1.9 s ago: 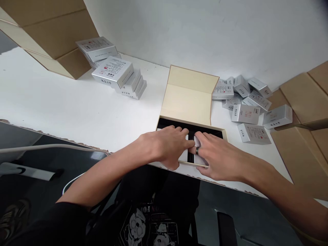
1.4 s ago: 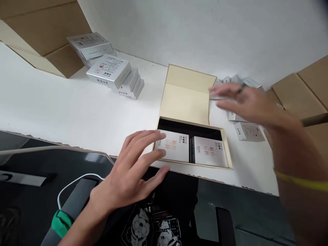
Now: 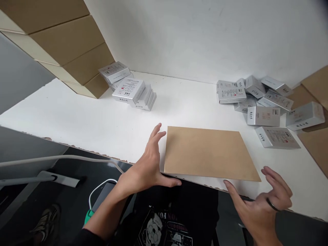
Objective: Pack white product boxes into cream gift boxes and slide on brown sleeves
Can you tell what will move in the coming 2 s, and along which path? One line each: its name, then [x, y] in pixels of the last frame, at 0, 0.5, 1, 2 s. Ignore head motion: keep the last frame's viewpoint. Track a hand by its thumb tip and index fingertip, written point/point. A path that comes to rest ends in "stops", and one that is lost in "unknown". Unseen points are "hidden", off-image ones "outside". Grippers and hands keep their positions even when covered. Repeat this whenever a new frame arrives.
left hand: [181, 186]/[166, 132] [178, 183]/[173, 133] [178, 178]/[173, 138] [171, 167]/[164, 169]
right hand: [225, 178]/[269, 175] [226, 185]/[248, 171] [220, 182]/[247, 173] [233, 187]/[243, 189]

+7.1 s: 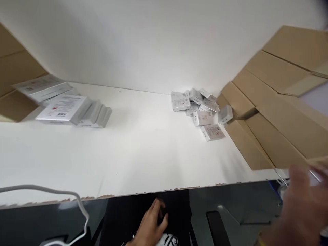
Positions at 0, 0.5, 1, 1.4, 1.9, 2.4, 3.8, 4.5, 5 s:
tan gift box with cream interior: [295, 123] [304, 126] [227, 146] [170, 162] [170, 155] [161, 148] [170, 158] [164, 150] [164, 150]
white product box: hidden hidden hidden hidden hidden hidden hidden [143, 156] [154, 151]
left hand: [163, 215]/[164, 212] [169, 216]/[171, 209] [164, 212]/[165, 211] [141, 181]/[126, 171] [143, 176]/[132, 179] [179, 242]/[181, 233] [140, 184]/[130, 189] [131, 192]/[132, 194] [170, 177]/[156, 154]

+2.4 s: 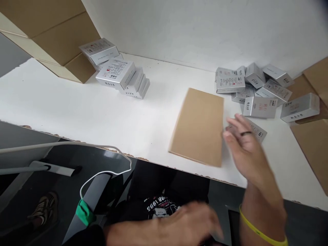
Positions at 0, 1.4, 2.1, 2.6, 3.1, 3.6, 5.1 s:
tan gift box with cream interior: [199, 127] [208, 139] [201, 131] stops
white product box: hidden hidden [185, 128] [194, 127] [194, 129] [200, 122] [190, 138]
pair of white product boxes: hidden hidden [222, 132] [223, 131] [218, 133] [218, 136] [214, 138]
left hand: [206, 220]/[213, 215] [172, 155]/[164, 156] [170, 159]/[171, 160] [207, 159]/[193, 131] [198, 145]/[191, 129] [192, 139]/[199, 115] [187, 150]/[201, 127]
right hand: [227, 136]/[230, 123] [225, 165]/[248, 170] [282, 184]/[253, 154] [220, 145]/[219, 125] [213, 148]/[208, 120] [213, 147]/[210, 124] [209, 152]/[197, 122]

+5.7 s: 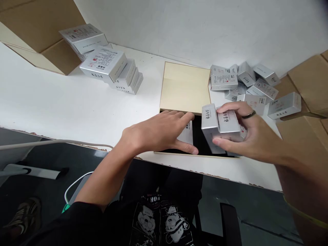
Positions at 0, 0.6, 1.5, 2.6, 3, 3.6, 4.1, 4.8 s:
white product box: [182, 134] [182, 140] [170, 133] [182, 141] [182, 141] [179, 139] [178, 138] [171, 139]
pair of white product boxes: [221, 127] [217, 132] [222, 125] [209, 135] [210, 140] [210, 140] [208, 140] [210, 145]
left hand: [198, 153]/[193, 124] [180, 157]/[185, 134] [213, 140]/[208, 127] [181, 155]/[190, 136] [183, 155]/[194, 130] [177, 152]/[186, 138] [173, 151]/[185, 139] [180, 156]/[186, 146]
right hand: [216, 137]/[220, 111] [210, 126]/[221, 114] [228, 140]/[222, 117] [200, 151]/[198, 123] [204, 166]/[193, 124] [201, 155]/[199, 142] [197, 155]/[199, 146] [207, 102]/[207, 92]

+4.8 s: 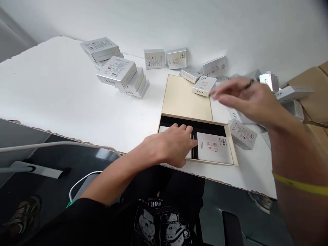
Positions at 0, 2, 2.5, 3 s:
tan gift box with cream interior: [196, 137] [193, 138] [193, 135] [189, 142]
white product box: [175, 141] [171, 142] [166, 140] hidden
left hand: [183, 158]/[188, 149] [180, 160]/[187, 147] [179, 164]/[191, 151] [167, 179]/[161, 131]
right hand: [210, 107]/[210, 98] [199, 85]/[210, 78] [216, 87]/[224, 101] [207, 172]/[223, 164]

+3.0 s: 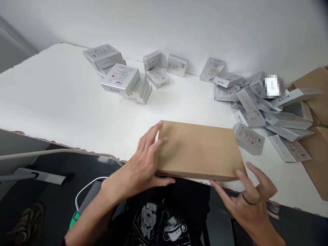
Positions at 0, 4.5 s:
left hand: [178, 190]/[170, 141] [177, 148]/[166, 140]
right hand: [215, 179]/[234, 173] [225, 161]/[243, 155]

